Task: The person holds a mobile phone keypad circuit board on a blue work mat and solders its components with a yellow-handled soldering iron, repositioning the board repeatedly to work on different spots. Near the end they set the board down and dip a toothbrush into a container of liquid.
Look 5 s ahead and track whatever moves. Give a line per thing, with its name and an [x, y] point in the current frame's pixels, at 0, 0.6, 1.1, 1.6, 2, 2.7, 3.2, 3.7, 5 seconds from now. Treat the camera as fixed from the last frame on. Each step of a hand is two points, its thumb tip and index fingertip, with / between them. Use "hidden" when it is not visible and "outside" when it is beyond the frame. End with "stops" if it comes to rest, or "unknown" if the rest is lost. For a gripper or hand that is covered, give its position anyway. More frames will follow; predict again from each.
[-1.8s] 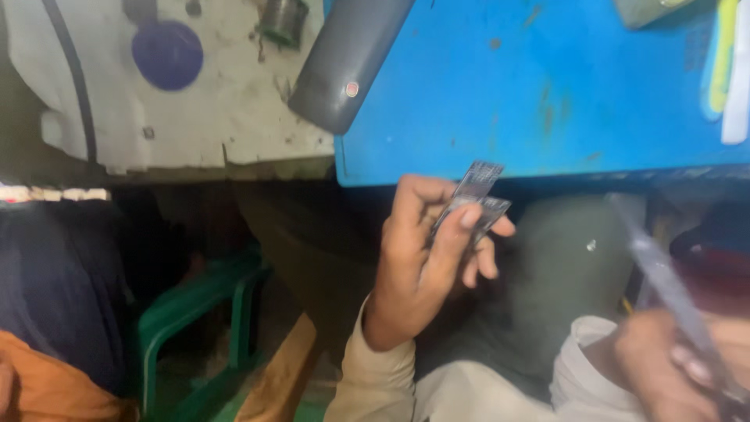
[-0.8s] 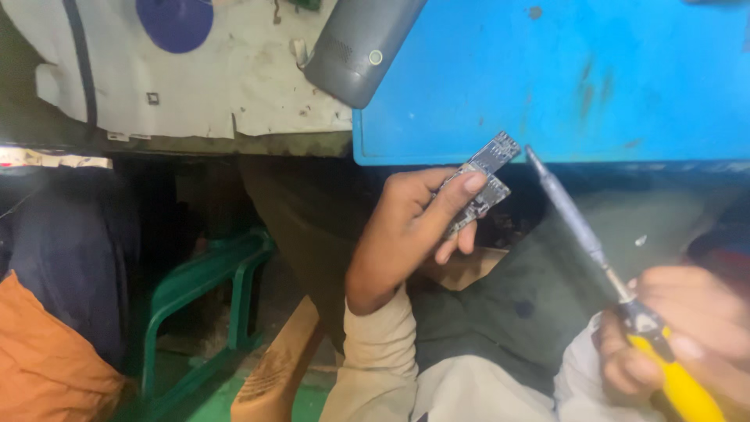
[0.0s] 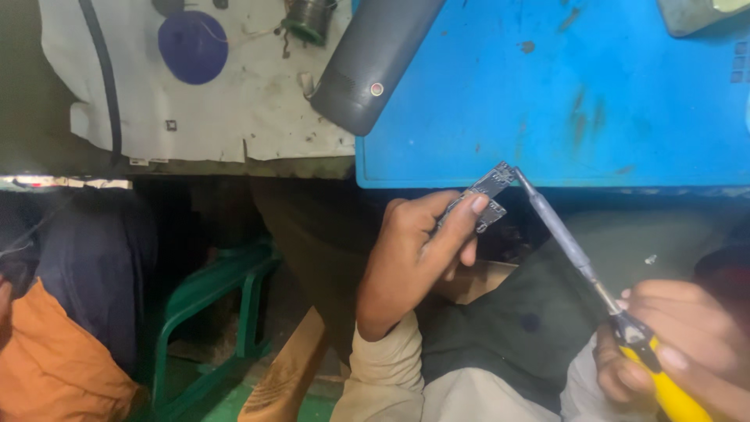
yellow-handled soldering iron: [621, 316] [625, 319] [633, 319] [621, 309] [653, 322] [663, 301] [644, 305] stops
left hand: [481, 200]/[476, 242] [486, 205]/[480, 245] [486, 205]/[487, 235] [484, 206]/[485, 237] [484, 206]/[484, 236] [471, 216]/[492, 225] [474, 221]/[475, 235] [475, 224]/[468, 240] [472, 224]/[469, 232]
right hand: [606, 325]/[625, 327] [633, 340]/[665, 337] [648, 338]/[686, 341] [644, 350]/[676, 333] [664, 343]/[660, 320] [721, 322]/[669, 312] [677, 329]/[658, 332] [673, 325]/[655, 327] [668, 328]/[651, 323]

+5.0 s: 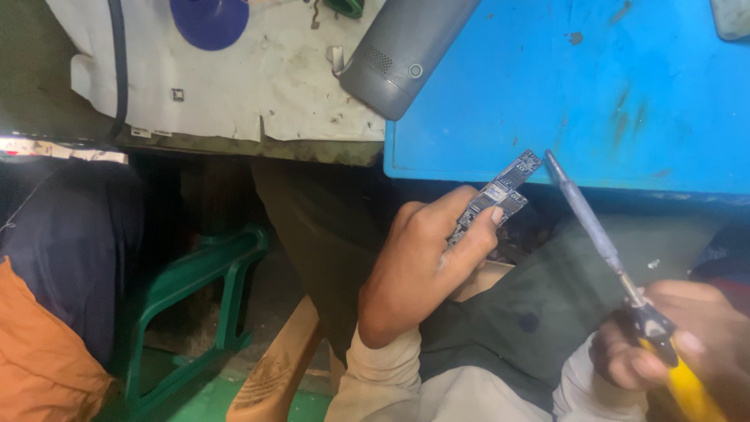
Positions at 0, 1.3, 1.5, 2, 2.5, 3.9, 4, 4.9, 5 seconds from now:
yellow-handled soldering iron: [641, 307] [707, 324] [687, 301] [646, 301] [643, 285] [628, 290] [632, 279] [666, 302] [664, 300]
left hand: [495, 217]/[488, 225] [498, 218]/[499, 231] [500, 216]/[501, 226] [502, 216]/[501, 228] [503, 215]/[500, 227] [503, 213]/[497, 227] [503, 210]/[501, 223] [500, 211]/[505, 210] [502, 208]/[502, 216]
right hand: [661, 330]/[645, 325] [672, 329]/[644, 325] [675, 329]/[647, 326] [680, 324]/[647, 321] [681, 320]/[644, 318] [693, 313]/[645, 314] [693, 314]/[644, 314] [704, 313]/[651, 316] [705, 310]/[651, 315]

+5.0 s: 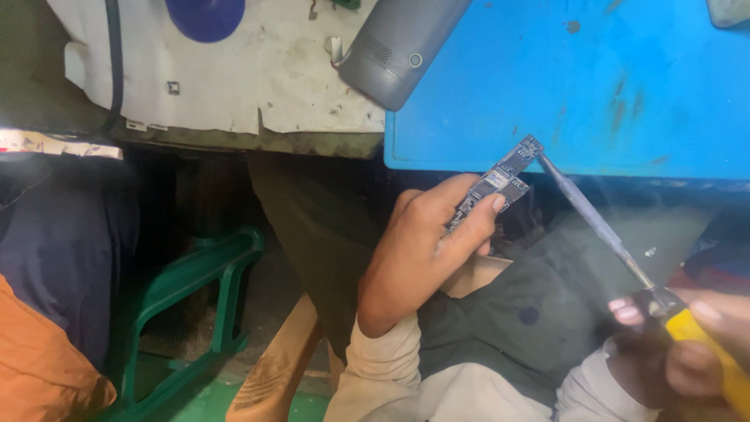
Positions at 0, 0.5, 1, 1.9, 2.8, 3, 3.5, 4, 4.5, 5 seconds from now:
yellow-handled soldering iron: [656, 294] [666, 291] [666, 290] [668, 288] [672, 288] [686, 299] [666, 291] [681, 299] [667, 296] [669, 297]
right hand: [695, 303]/[644, 309] [700, 294]/[647, 306] [705, 294]/[651, 307] [705, 294]/[647, 312] [710, 298]/[648, 309] [722, 304]/[650, 308] [709, 294]/[654, 311] [710, 302]/[654, 311] [711, 309]/[654, 316] [662, 316]/[622, 315]

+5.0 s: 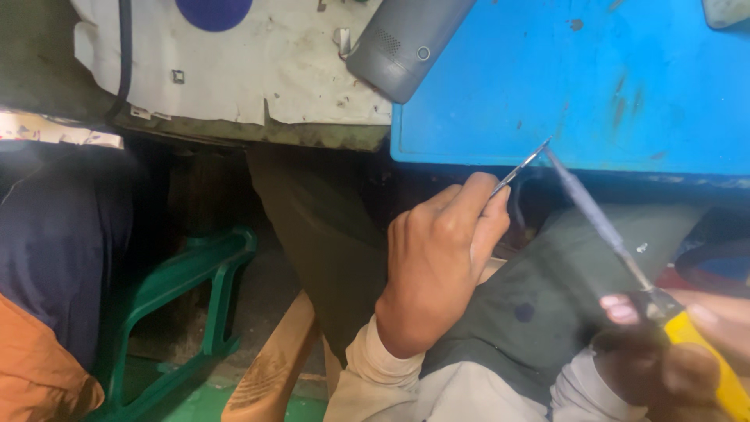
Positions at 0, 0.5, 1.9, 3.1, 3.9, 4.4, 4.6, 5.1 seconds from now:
phone keypad circuit board: [502, 185] [502, 184] [506, 181] [495, 206] [477, 163] [474, 159] [474, 158] [498, 170]
yellow-handled soldering iron: [654, 294] [668, 293] [668, 288] [716, 336] [696, 317] [674, 301] [667, 301] [694, 297]
left hand: [509, 199]/[488, 210] [509, 199]/[490, 205] [510, 194]/[491, 202] [470, 232]/[481, 167] [461, 205]/[441, 114] [496, 189]/[435, 112] [507, 188]/[437, 106] [511, 199]/[478, 133]
right hand: [648, 313]/[610, 313] [660, 310]/[630, 298] [675, 305]/[638, 296] [691, 312]/[646, 306] [703, 313]/[653, 308] [709, 311]/[660, 302] [705, 308]/[661, 298] [706, 305]/[667, 294]

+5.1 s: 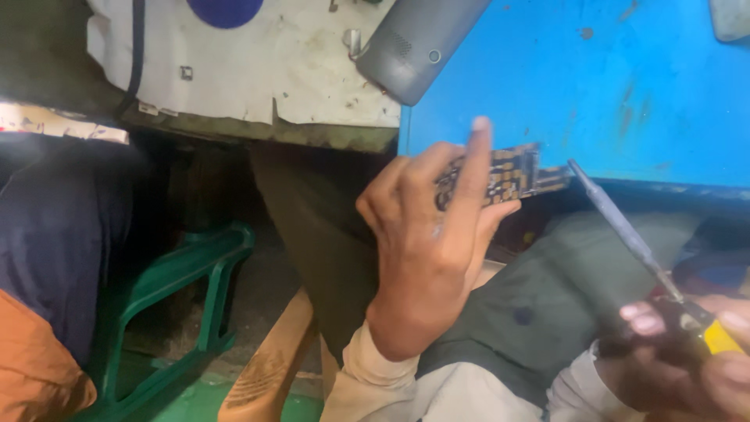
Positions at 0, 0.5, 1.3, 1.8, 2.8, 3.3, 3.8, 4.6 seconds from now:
phone keypad circuit board: [498, 177] [526, 136] [522, 138] [525, 136] stops
yellow-handled soldering iron: [683, 305] outside [678, 263] [657, 267] [645, 267] [651, 274] stops
left hand: [509, 205]/[479, 139] [542, 170]/[513, 123] [532, 178]/[521, 138] [531, 176]/[525, 146] [532, 177]/[520, 164] [532, 178]/[521, 164] [533, 176]/[521, 166] [534, 176]/[523, 160]
right hand: [695, 314]/[657, 301] [709, 312]/[674, 296] [696, 304]/[671, 289] [691, 301]/[672, 285] [675, 311]/[684, 278] [683, 322]/[703, 302] [696, 307]/[662, 303] [680, 305]/[643, 304]

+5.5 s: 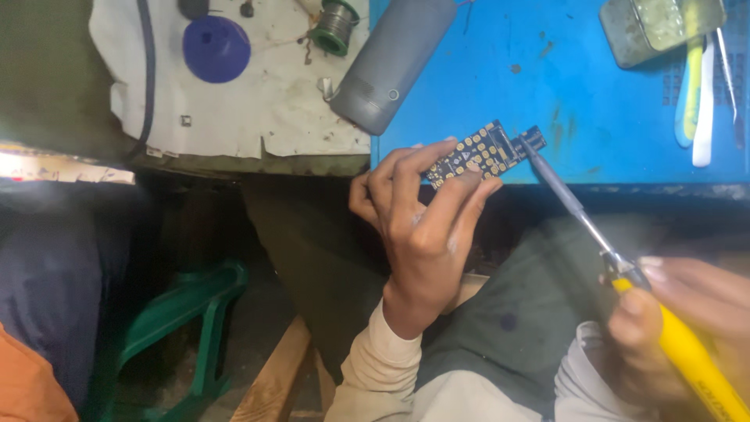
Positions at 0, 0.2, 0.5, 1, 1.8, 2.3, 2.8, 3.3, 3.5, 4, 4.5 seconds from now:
phone keypad circuit board: [482, 155] [482, 154] [483, 154] [484, 153] [481, 155] [483, 154] [482, 156] [490, 165] [489, 173] [490, 158] [519, 115]
yellow-handled soldering iron: [613, 258] [616, 266] [615, 263] [607, 275] [604, 273] [616, 256] [591, 276] [569, 265] [578, 268] [656, 211] [716, 203]
left hand: [491, 188]/[478, 177] [492, 187]/[478, 179] [493, 187]/[480, 179] [494, 187]/[480, 179] [492, 188]/[478, 180] [492, 186]/[474, 180] [490, 185]/[466, 191] [502, 198]/[474, 182] [461, 212]/[486, 184] [487, 210]/[495, 173] [536, 178]/[528, 132]
right hand: [628, 297]/[663, 282] [635, 310]/[671, 298] [639, 326]/[673, 312] [624, 315]/[645, 297] [626, 303]/[636, 288] [614, 281]/[627, 265] [591, 311]/[615, 288] [566, 300]/[598, 284] [589, 323]/[617, 312] [612, 290]/[635, 302] [631, 283]/[667, 316]

